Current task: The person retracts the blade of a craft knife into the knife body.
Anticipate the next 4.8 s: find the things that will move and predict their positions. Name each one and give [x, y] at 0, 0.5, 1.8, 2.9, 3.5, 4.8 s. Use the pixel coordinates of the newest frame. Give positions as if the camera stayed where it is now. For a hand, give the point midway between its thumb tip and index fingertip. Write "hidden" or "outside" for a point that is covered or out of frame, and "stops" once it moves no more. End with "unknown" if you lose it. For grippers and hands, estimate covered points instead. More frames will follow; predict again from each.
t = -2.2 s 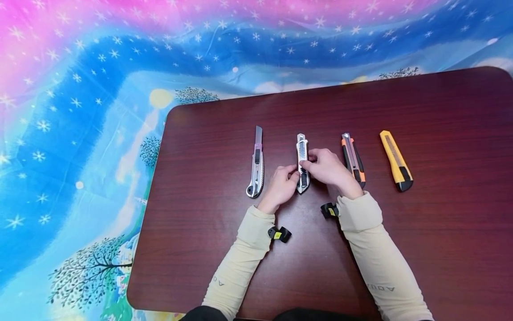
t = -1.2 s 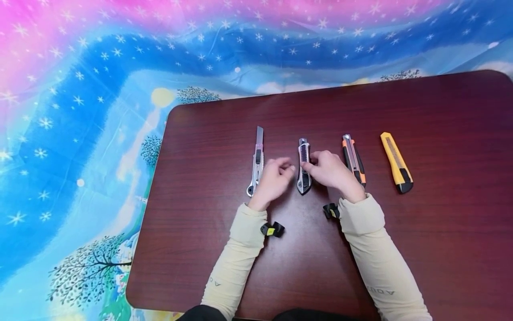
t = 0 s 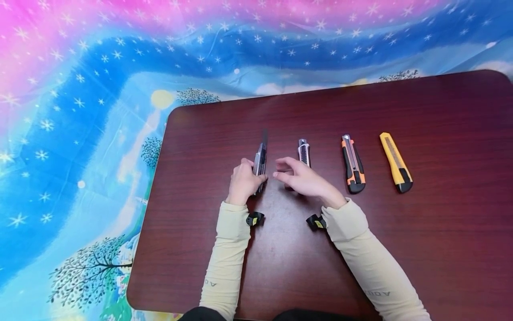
silver craft knife with rounded black end: [260, 164] [270, 157] [309, 163] stops
left hand: [263, 172] [275, 160] [317, 186] [318, 192] [316, 191] [314, 188]
right hand: [277, 168] [289, 151] [304, 140] [303, 143] [301, 142] [298, 143]

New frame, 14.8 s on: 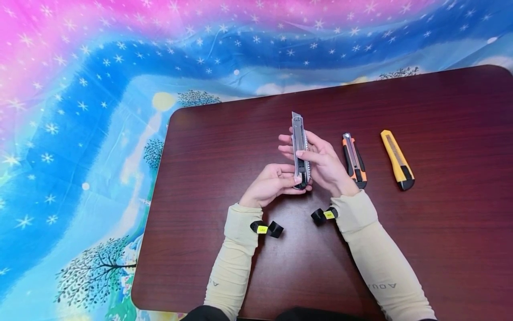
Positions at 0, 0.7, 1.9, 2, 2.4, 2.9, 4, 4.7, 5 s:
silver craft knife with rounded black end: [301, 153] [301, 153] [301, 152] [301, 151] [301, 151] [301, 152] [297, 150] [267, 161] [263, 161]
left hand: [308, 177] [307, 177] [306, 172] [305, 172] [304, 172] [304, 173] [299, 169] [274, 176] [267, 172]
right hand: [294, 140] [295, 141] [298, 139] [297, 140] [296, 140] [297, 140] [294, 141] [269, 149] [268, 156]

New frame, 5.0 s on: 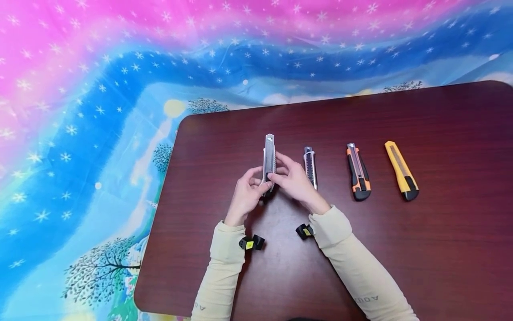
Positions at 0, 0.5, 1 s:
right hand: [274, 162] [267, 172] [264, 178]

